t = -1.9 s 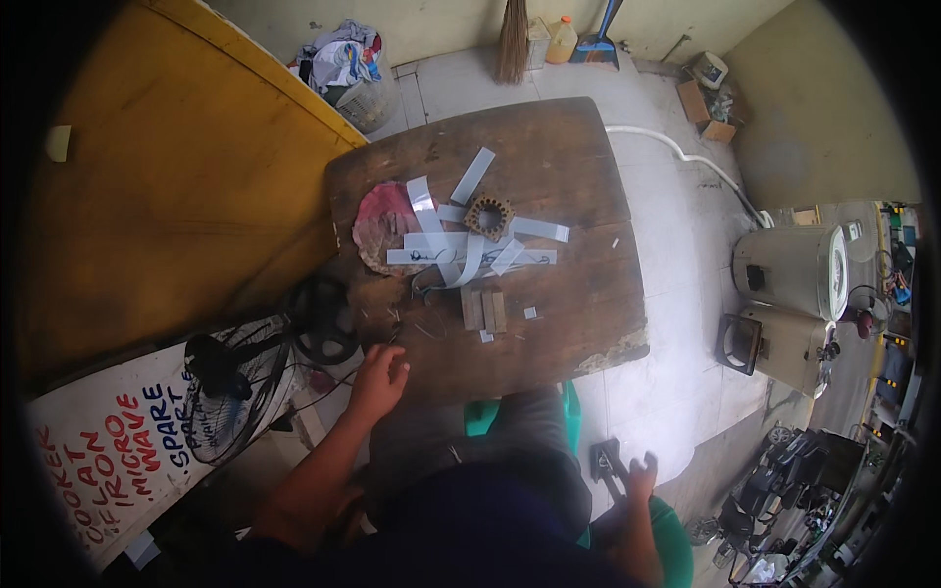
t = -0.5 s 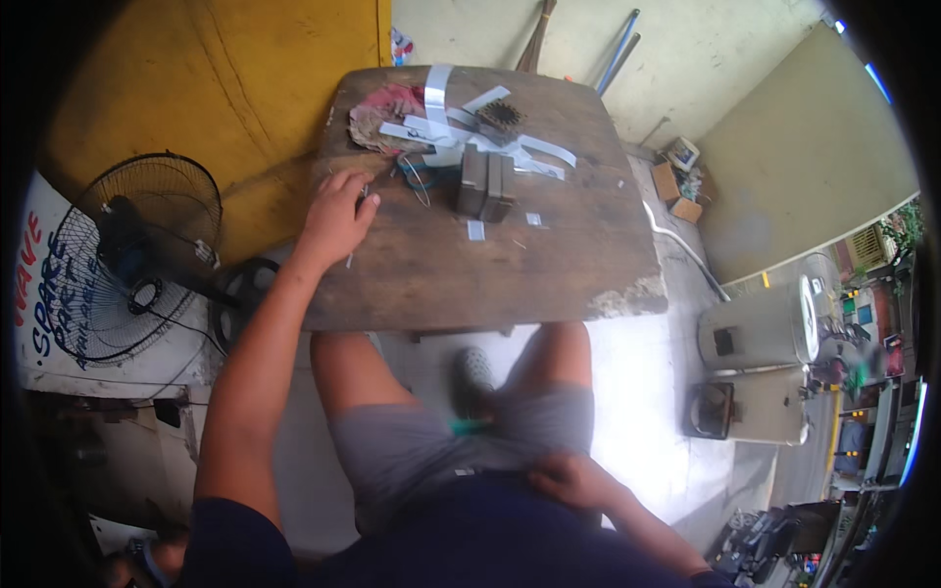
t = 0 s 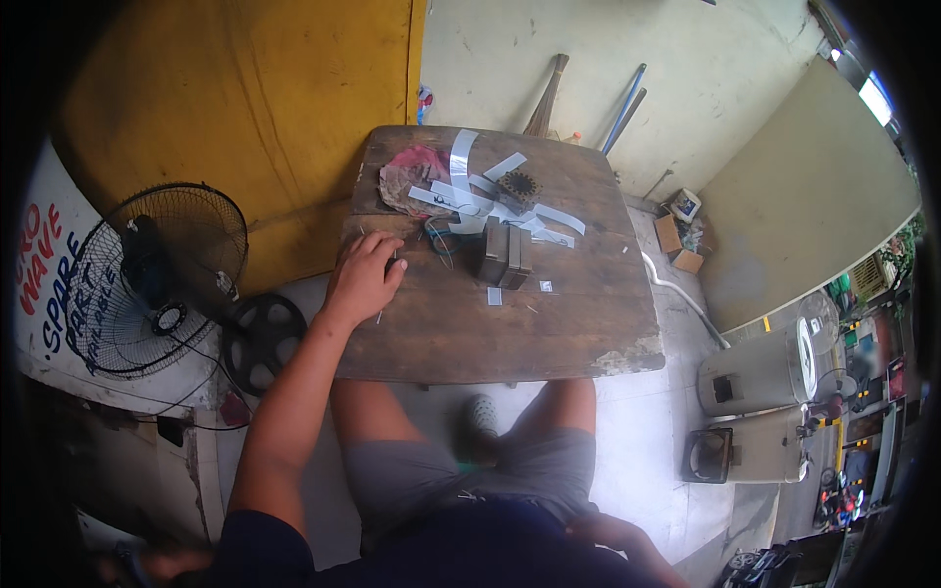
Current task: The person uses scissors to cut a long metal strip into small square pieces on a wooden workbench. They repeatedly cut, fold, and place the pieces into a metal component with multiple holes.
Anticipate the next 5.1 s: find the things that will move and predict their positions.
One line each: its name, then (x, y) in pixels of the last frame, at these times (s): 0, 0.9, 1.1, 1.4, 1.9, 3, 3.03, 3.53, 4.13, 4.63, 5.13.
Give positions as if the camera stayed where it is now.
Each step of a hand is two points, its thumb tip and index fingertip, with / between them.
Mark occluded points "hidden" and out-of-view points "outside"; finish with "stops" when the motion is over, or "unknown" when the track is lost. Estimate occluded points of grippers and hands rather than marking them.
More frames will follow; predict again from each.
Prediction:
stack of grey metal blocks: (510, 254) (510, 254) (510, 254) (510, 254) (510, 254) (563, 180) stops
grey metal block with red lettering: (490, 250) (490, 250) (490, 250) (490, 250) (490, 250) (546, 283) (546, 280) (555, 263) stops
left hand: (399, 264)/(397, 243) (374, 290)/(377, 264) (380, 287)/(385, 261) (381, 285)/(381, 261) (507, 255)/(486, 226) (552, 312)/(534, 299) (551, 311)/(533, 297) (464, 227)/(450, 207) (111, 227)/(85, 223) (108, 243)/(85, 235) (344, 203)/(326, 176)
right hand: (566, 530)/(563, 534) (556, 243)/(551, 228) (560, 232)/(554, 213) (563, 253)/(561, 230) (527, 285)/(530, 204) (552, 197)/(561, 163) (551, 197)/(559, 161) (589, 205)/(607, 149) (585, 331)/(599, 272) (538, 349)/(552, 257) (556, 259)/(560, 231)

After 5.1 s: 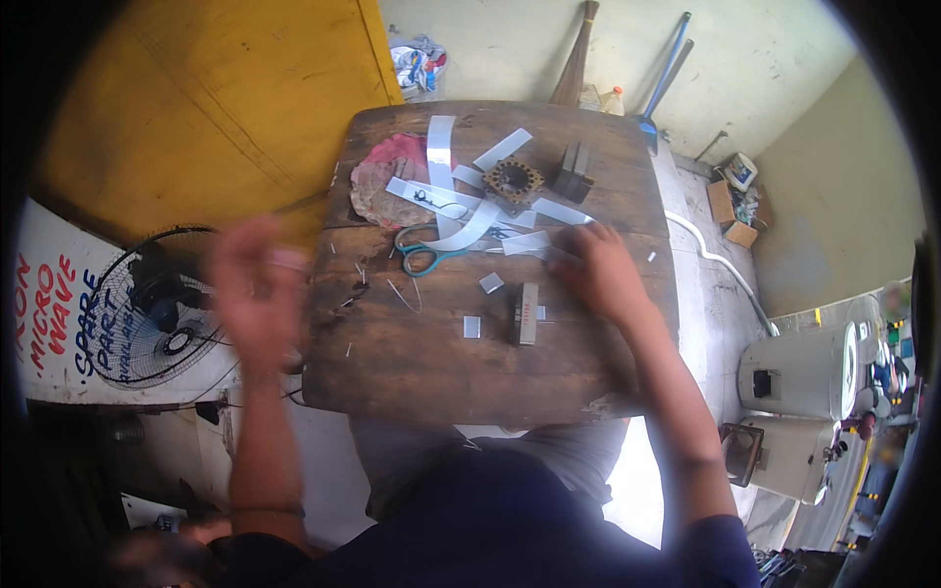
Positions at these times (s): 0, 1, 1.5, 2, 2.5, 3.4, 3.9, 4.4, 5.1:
long translucent strip with black scribbles: (487, 226) (713, 268) (662, 256) (589, 221) (553, 227) (557, 195) (590, 214) (605, 221) (667, 199)
left hand: (275, 258)/(253, 230) (464, 277)/(467, 257) (504, 285)/(521, 271) (430, 259)/(424, 237) (470, 329)/(465, 304) (471, 326)/(463, 301) (450, 321)/(447, 305) (494, 284)/(497, 266) (437, 275)/(433, 234)
right hand: (560, 269)/(568, 233) (714, 316)/(723, 305) (618, 322)/(623, 283) (543, 297)/(548, 258) (545, 275)/(550, 264) (566, 259)/(571, 247) (553, 258)/(554, 241) (569, 259)/(568, 236) (593, 279)/(590, 269)

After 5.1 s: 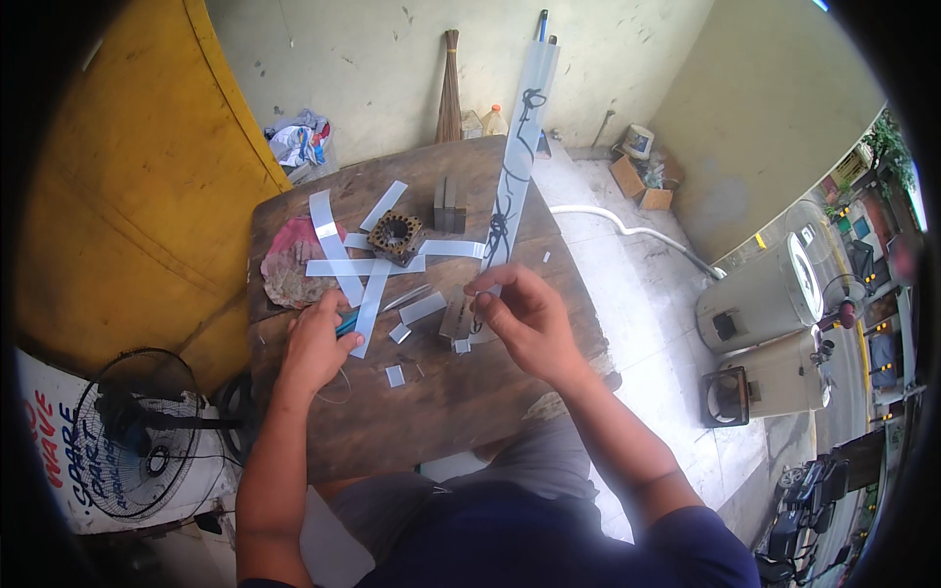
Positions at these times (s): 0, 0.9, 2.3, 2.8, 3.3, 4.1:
long translucent strip with black scribbles: (506, 206) (466, 247) (419, 209) (345, 266) (321, 266) (354, 298)
teal-handled scissors: (362, 315) (278, 375) (355, 374) (365, 335) (359, 365) (221, 351)
left hand: (357, 338)/(343, 303) (297, 373)/(294, 342) (387, 339)/(407, 303) (368, 293)/(389, 299) (376, 328)/(400, 313) (195, 295)/(198, 267)
right hand: (480, 299)/(475, 291) (461, 303)/(458, 289) (439, 306)/(445, 272) (467, 307)/(477, 283) (456, 314)/(471, 287) (487, 345)/(486, 340)

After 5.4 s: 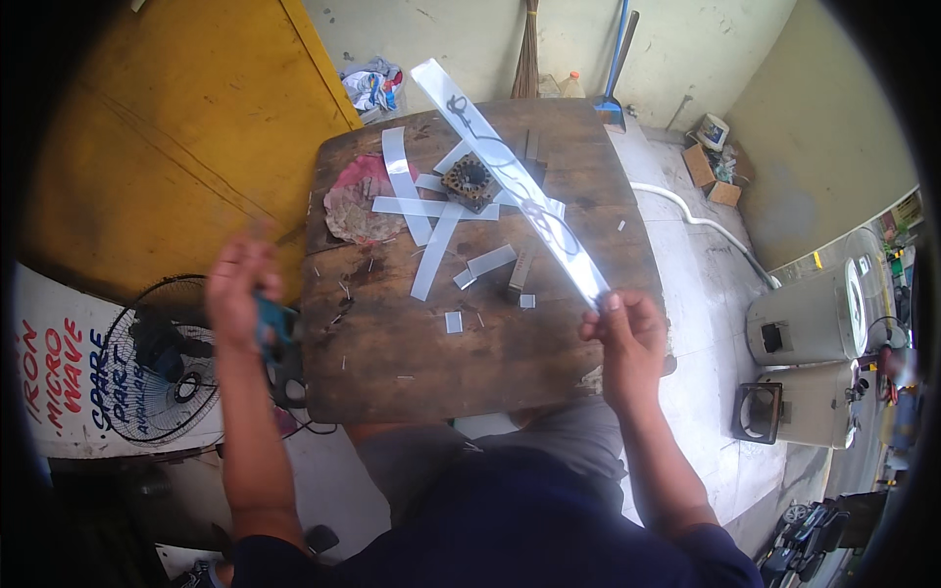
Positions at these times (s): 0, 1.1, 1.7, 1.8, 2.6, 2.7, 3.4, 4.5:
long translucent strip with black scribbles: (520, 184) (534, 187) (542, 195) (542, 194) (578, 163) (579, 163) (576, 170) (554, 193)
teal-handled scissors: (268, 301) (434, 426) (399, 370) (397, 354) (468, 352) (478, 353) (490, 364) (485, 362)
left hand: (255, 234)/(265, 218) (417, 390)/(431, 388) (419, 403)/(440, 372) (405, 386)/(433, 350) (468, 412)/(459, 329) (473, 415)/(469, 329) (478, 421)/(489, 343) (475, 422)/(483, 340)
right hand: (608, 293)/(597, 298) (527, 249)/(523, 234) (517, 266)/(522, 240) (516, 266)/(522, 240) (533, 260)/(543, 214) (533, 265)/(543, 216) (526, 286)/(542, 215) (506, 312)/(526, 227)

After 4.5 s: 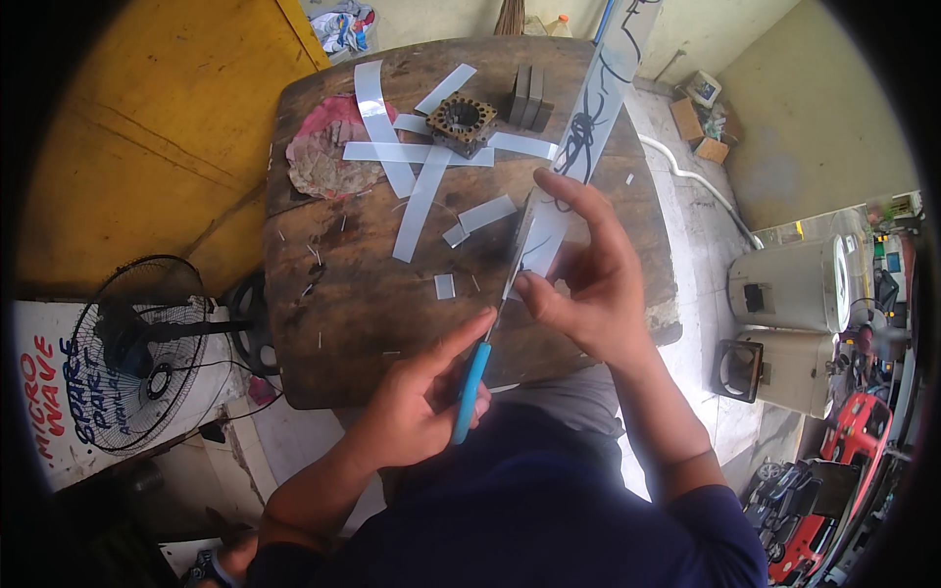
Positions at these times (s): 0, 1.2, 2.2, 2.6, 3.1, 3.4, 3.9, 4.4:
long translucent strip with black scribbles: (581, 143) (565, 177) (552, 198) (554, 217) (539, 222) (539, 226) (524, 255) (516, 268)
right hand: (519, 284)/(542, 180) (522, 288)/(537, 189) (517, 290)/(537, 192) (526, 285)/(542, 197) (520, 265)/(533, 170) (521, 273)/(534, 179) (511, 280)/(527, 193) (517, 254)/(538, 162)

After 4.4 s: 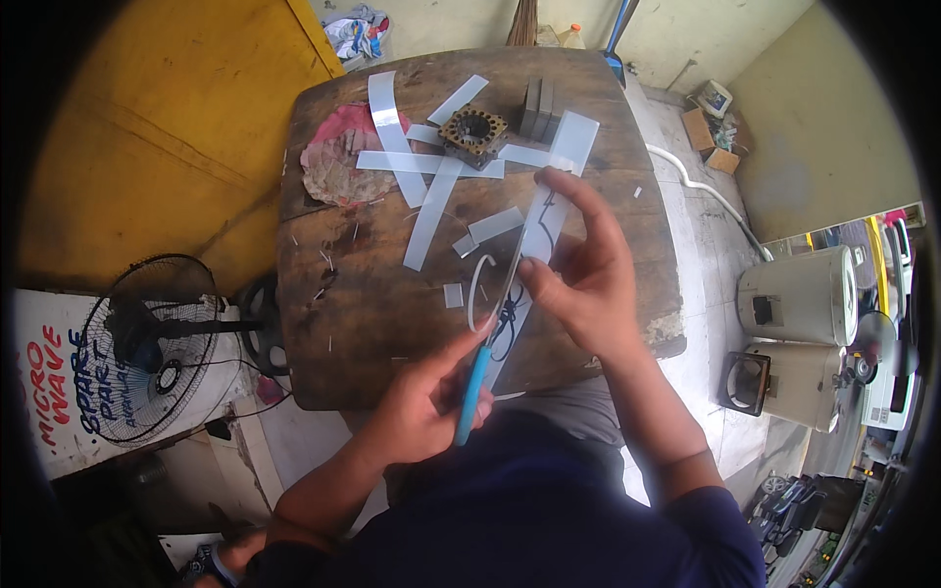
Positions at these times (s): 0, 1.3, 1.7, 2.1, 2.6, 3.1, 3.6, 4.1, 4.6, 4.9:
long translucent strip with black scribbles: (522, 279) (509, 306) (505, 296) (495, 314) (488, 321) (483, 335) (469, 338) (523, 305) (499, 340) (498, 337)
teal-handled scissors: (487, 341) (485, 335) (481, 333) (482, 323) (480, 318) (484, 299) (469, 255) (364, 228) stops
left hand: (484, 407)/(483, 315) (481, 411)/(482, 316) (480, 401)/(474, 306) (476, 396)/(476, 299) (481, 393)/(474, 290) (480, 381)/(477, 274) (478, 350)/(456, 233) (362, 253)/(370, 229) (525, 258)/(520, 243) (519, 261)/(518, 247)
right hand: (523, 266)/(545, 176) (521, 252)/(547, 169) (518, 247)/(543, 162) (506, 270)/(524, 180) (501, 282)/(520, 190) (493, 294)/(510, 207) (482, 303)/(491, 222) (556, 217)/(554, 187) (540, 233)/(538, 208) (543, 232)/(546, 205)

